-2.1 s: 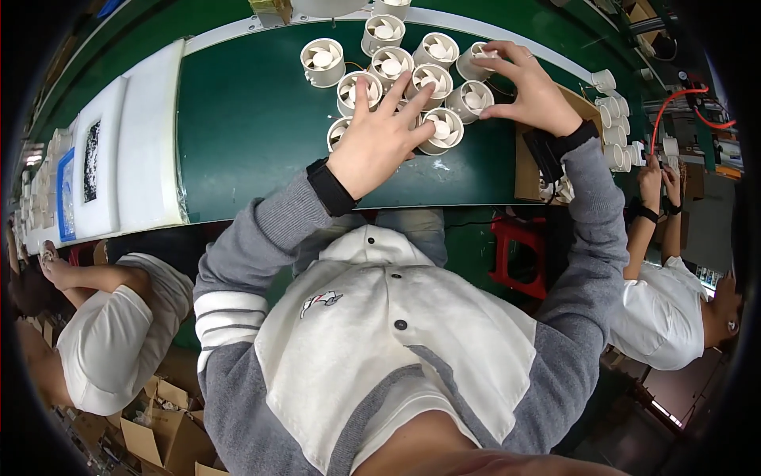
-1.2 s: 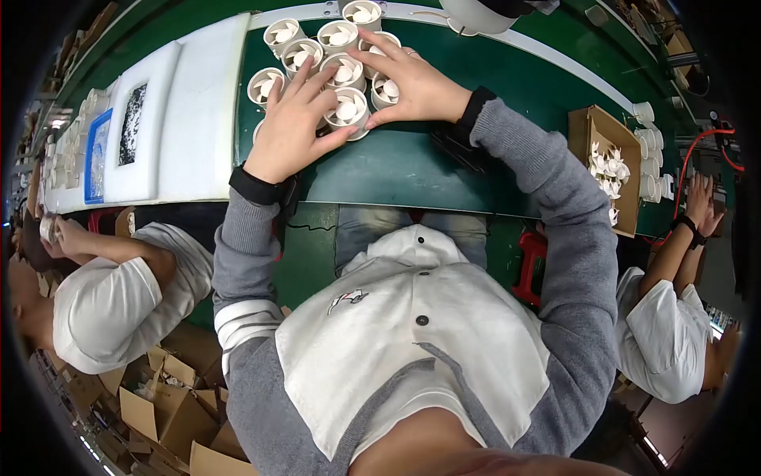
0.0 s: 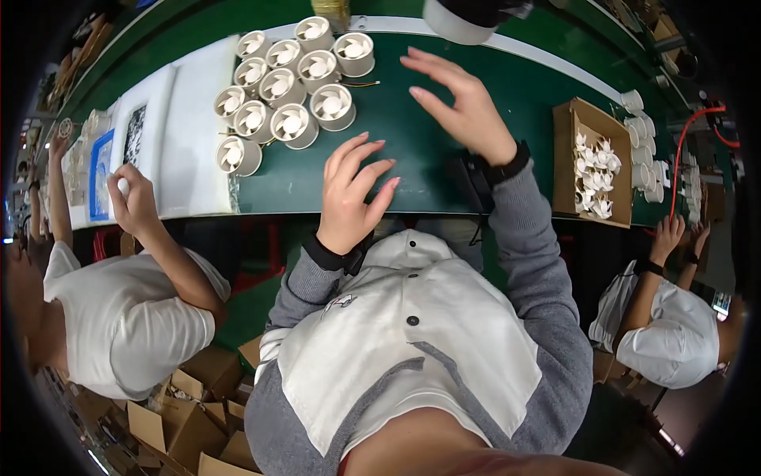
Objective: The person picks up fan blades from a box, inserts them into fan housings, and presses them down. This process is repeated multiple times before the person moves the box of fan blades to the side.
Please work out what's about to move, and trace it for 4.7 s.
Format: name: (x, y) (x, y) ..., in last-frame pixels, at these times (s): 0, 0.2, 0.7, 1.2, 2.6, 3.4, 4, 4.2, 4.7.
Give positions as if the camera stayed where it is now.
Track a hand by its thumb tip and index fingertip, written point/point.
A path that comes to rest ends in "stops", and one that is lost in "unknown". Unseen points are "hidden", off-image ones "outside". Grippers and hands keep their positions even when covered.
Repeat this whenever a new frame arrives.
white fan housing: hidden hidden hidden hidden outside (404, 69) stops
white fan housing: hidden hidden hidden hidden outside (405, 10) stops
white fan housing: hidden hidden hidden hidden outside outside outside outside (383, 1)
left hand: (393, 181)/(391, 161) (393, 122)/(369, 85) outside outside outside outside outside outside outside
right hand: (416, 99)/(407, 66) (548, 185)/(565, 172) (576, 167)/(590, 163) outside outside outside outside (402, 0)/outside (408, 23)/(381, 0)

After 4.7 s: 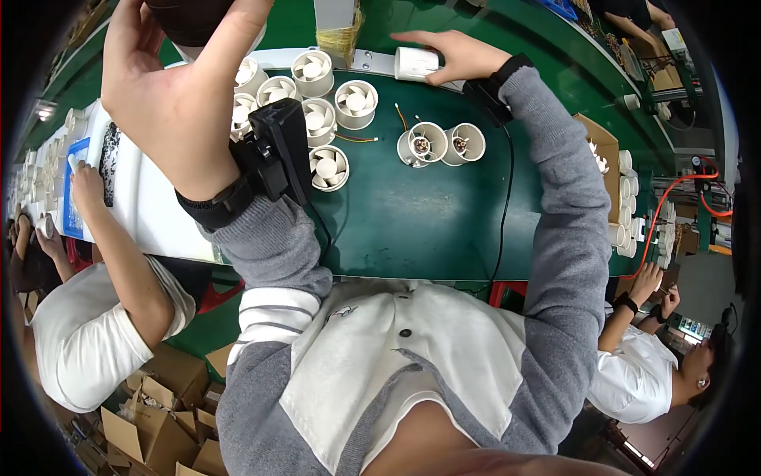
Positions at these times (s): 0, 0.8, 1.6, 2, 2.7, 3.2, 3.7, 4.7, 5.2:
white fan housing: (416, 64) (410, 102) (410, 102) (410, 102) (429, 95) (424, 98) stops
white fan housing: hidden hidden (500, 25) (492, 142) (488, 139) stops
white fan housing: hidden hidden (516, 49) (513, 126) hidden hidden hidden hidden (504, 158)
white fan housing: hidden hidden hidden hidden hidden hidden hidden outside (475, 67)
left hand: outside outside outside (258, 5)/outside outside outside outside outside outside
right hand: (428, 79)/(404, 44) outside (508, 39)/(510, 33) (510, 146)/(504, 131) (428, 109)/(420, 97) (449, 100)/(442, 87) outside outside (469, 51)/(471, 42)

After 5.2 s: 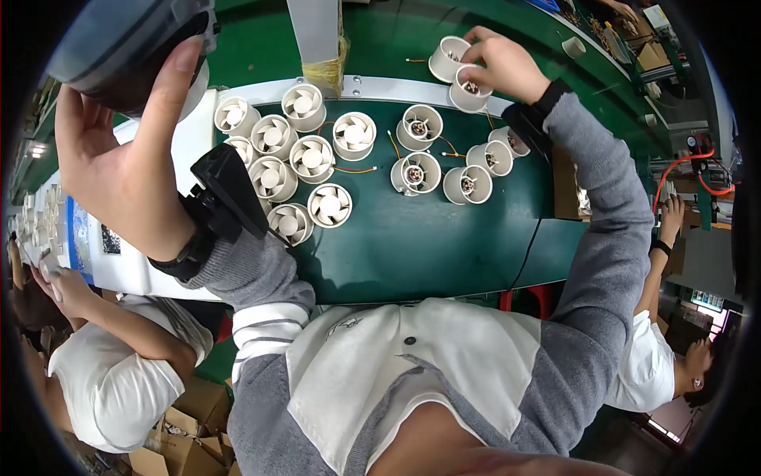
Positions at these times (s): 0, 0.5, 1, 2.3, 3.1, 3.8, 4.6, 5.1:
white fan housing: (471, 88) (534, 169) stops
white fan housing: (449, 58) (460, 142) stops
white fan housing: hidden hidden hidden hidden outside (520, 102) (509, 113) (502, 121)
white fan housing: hidden hidden hidden hidden hidden hidden outside (419, 24)
left hand: (177, 58)/(127, 48) (173, 55)/(123, 48) (162, 51)/(109, 45) (167, 36)/(118, 38) (184, 30)/(119, 29) (198, 18)/(149, 17) (177, 17)/(116, 21) (170, 43)/(127, 35)
right hand: (464, 75)/(465, 64) (451, 78)/(448, 67) outside (531, 135)/(519, 93) outside (531, 113)/(537, 107) outside (428, 31)/(418, 8)

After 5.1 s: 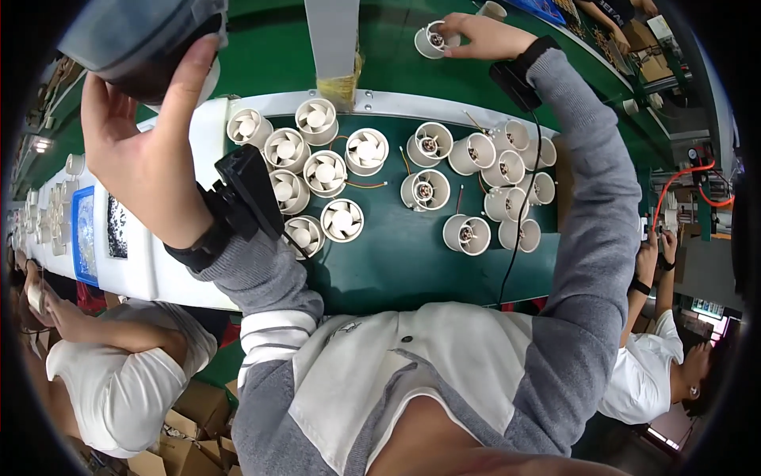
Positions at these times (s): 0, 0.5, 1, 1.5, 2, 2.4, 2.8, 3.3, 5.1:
white fan housing: (435, 39) (463, 144) stops
white fan housing: (491, 12) (491, 12) (478, 9) (481, 112) (490, 131) stops
left hand: (201, 51)/(153, 37) (211, 44)/(154, 39) (216, 35)/(161, 18) (221, 38)/(163, 26) (190, 38)/(130, 35) (168, 42)/(105, 54) (182, 29)/(120, 40) (189, 29)/(124, 39) unknown
right hand: (445, 47)/(436, 24) (486, 106)/(477, 93) (467, 27)/(474, 24) (505, 130)/(498, 119) (397, 5)/outside outside outside outside (479, 312)/(501, 284)

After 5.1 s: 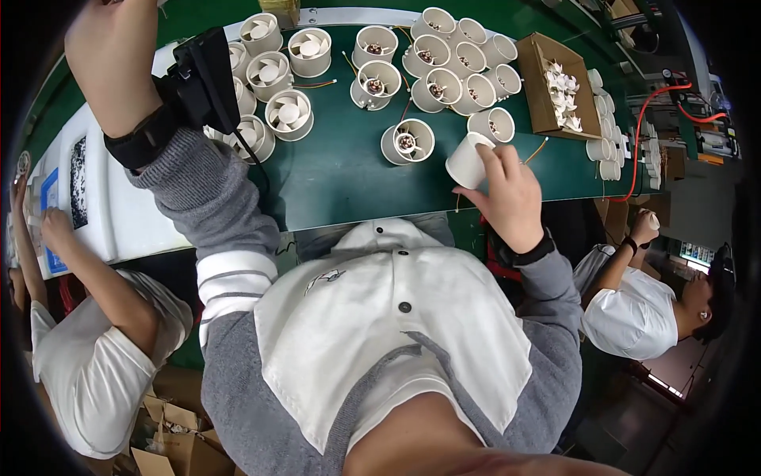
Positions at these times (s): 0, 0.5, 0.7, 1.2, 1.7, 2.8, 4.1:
white fan housing: (471, 159) (458, 133) (458, 133) (458, 133) (458, 133) hidden hidden
white fan housing: hidden (509, 174) (541, 171) (541, 140) (518, 111) hidden hidden
right hand: (459, 195)/(476, 148) (492, 153)/(512, 127) (570, 143)/(557, 133) (565, 138)/(551, 124) (531, 117)/(528, 114) outside outside

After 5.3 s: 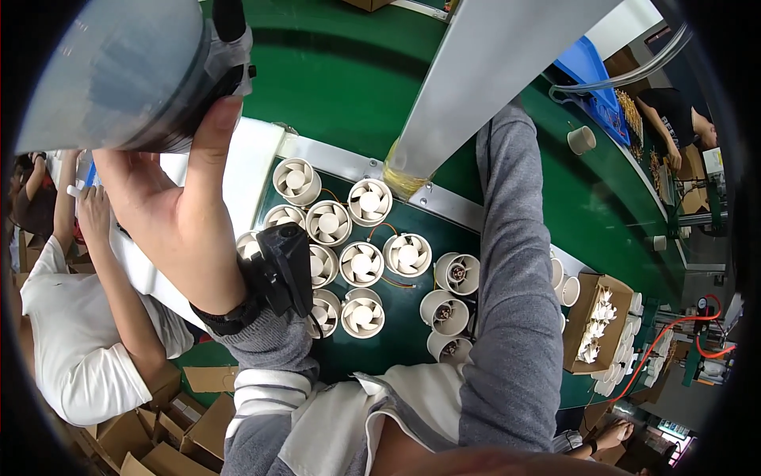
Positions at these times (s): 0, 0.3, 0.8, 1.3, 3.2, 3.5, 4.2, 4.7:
white fan housing: hidden hidden hidden hidden (443, 439) (424, 394) (421, 430) (421, 430)
white fan housing: hidden hidden hidden hidden (452, 465) (460, 406) (453, 431) (453, 431)
white fan housing: (581, 140) (581, 140) (581, 140) (581, 140) hidden hidden (509, 91) (511, 169)
right hand: (472, 38)/(484, 41) (490, 36)/(497, 46) (492, 44)/(506, 51) (484, 40)/(504, 42) (457, 458)/(456, 457) (437, 416)/(435, 412) (504, 102)/(509, 88) (530, 209)/(535, 171)

